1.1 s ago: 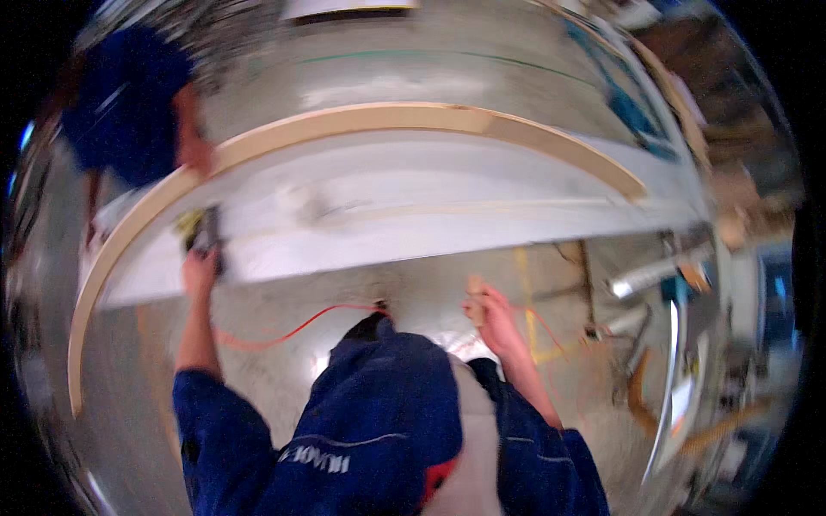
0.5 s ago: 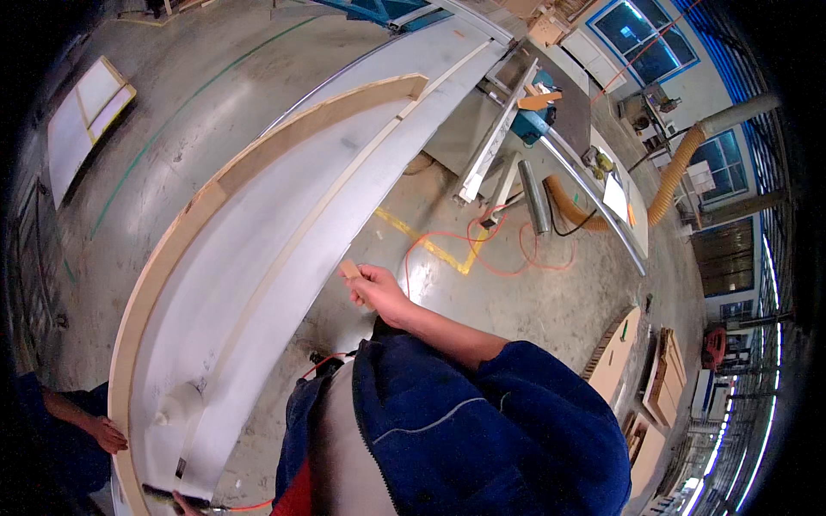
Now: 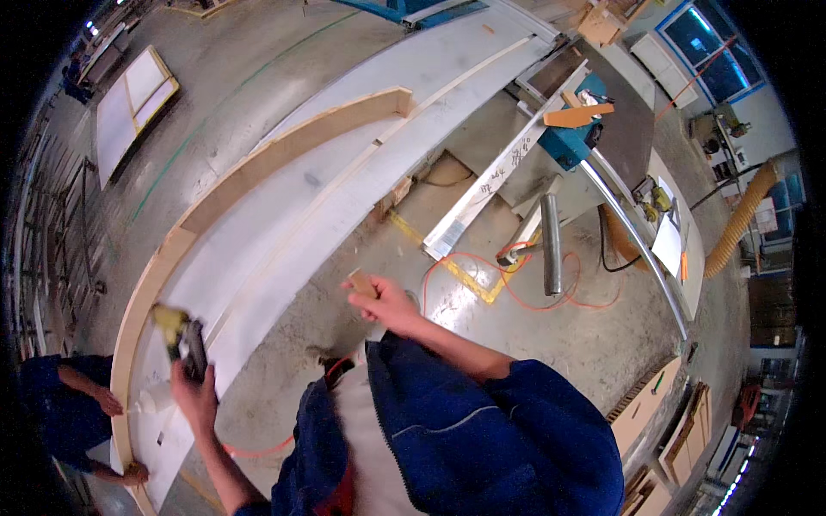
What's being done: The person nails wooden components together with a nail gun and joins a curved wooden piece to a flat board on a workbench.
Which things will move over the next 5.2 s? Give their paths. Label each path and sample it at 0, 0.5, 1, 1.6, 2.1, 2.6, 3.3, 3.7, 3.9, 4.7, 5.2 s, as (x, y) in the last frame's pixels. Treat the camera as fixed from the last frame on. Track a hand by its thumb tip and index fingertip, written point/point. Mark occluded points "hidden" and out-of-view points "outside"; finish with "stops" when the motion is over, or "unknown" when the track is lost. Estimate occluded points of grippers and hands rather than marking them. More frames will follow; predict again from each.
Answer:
yellow-green nail gun with orange air hose: (183, 338) (240, 266) (247, 271) stops
small wooden block: (363, 284) (505, 265) (592, 212) (569, 168) (620, 149) (553, 170) (547, 170) (534, 184) (540, 189) (573, 222) (571, 221)
aluminium saw fence with teal carriage: (532, 133) (532, 133) (532, 133) (533, 123) (549, 116) (520, 109) (517, 117) (499, 118) (506, 119) (547, 146) (546, 145)
left hand: (206, 369)/(188, 363) (255, 293)/(233, 284) (358, 228)/(349, 229) (446, 209)/(441, 201) (530, 184)/(522, 190) (550, 163)/(539, 177) (556, 164)/(547, 178) (489, 153)/(471, 145) (495, 158)/(482, 156) (530, 189)/(518, 190) (530, 189)/(515, 194)
right hand: (348, 297)/(343, 287) (495, 266)/(488, 273) (587, 206)/(578, 212) (563, 162)/(557, 167) (613, 143)/(608, 149) (548, 165)/(539, 168) (541, 165)/(535, 167) (536, 163)/(531, 165) (543, 167)/(539, 170) (567, 199)/(565, 201) (568, 196)/(564, 199)

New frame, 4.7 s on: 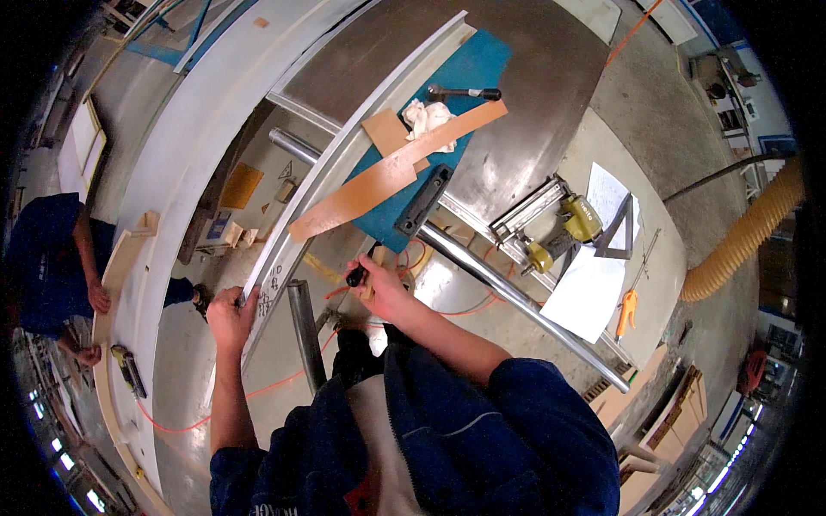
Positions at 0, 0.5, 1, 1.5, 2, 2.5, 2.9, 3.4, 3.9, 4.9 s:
small wooden block: (366, 292) (362, 292) (377, 302) (392, 311) (432, 331) (426, 292) (421, 255) (413, 199) (418, 211) hidden
aluminium saw fence with teal carriage: (316, 187) (320, 181) (369, 208) (349, 202) (394, 223) (418, 239) (408, 237) (387, 246) (391, 253) (400, 358)
left hand: (255, 290)/(241, 296) (253, 292)/(239, 302) (288, 326)/(278, 325) (281, 314)/(267, 320) (316, 343)/(304, 348) (339, 346)/(329, 342) (319, 360)/(308, 358) (314, 357)/(298, 367) (316, 367)/(301, 384) (351, 421)/(329, 413)
right hand: (361, 256)/(355, 261) (359, 254)/(351, 261) (399, 283)/(393, 289) (391, 272)/(384, 280) (426, 295)/(421, 302) (446, 298)/(443, 306) (448, 305)/(444, 317) (419, 201)/(414, 185) (419, 214)/(421, 201) (380, 323)/(370, 314)

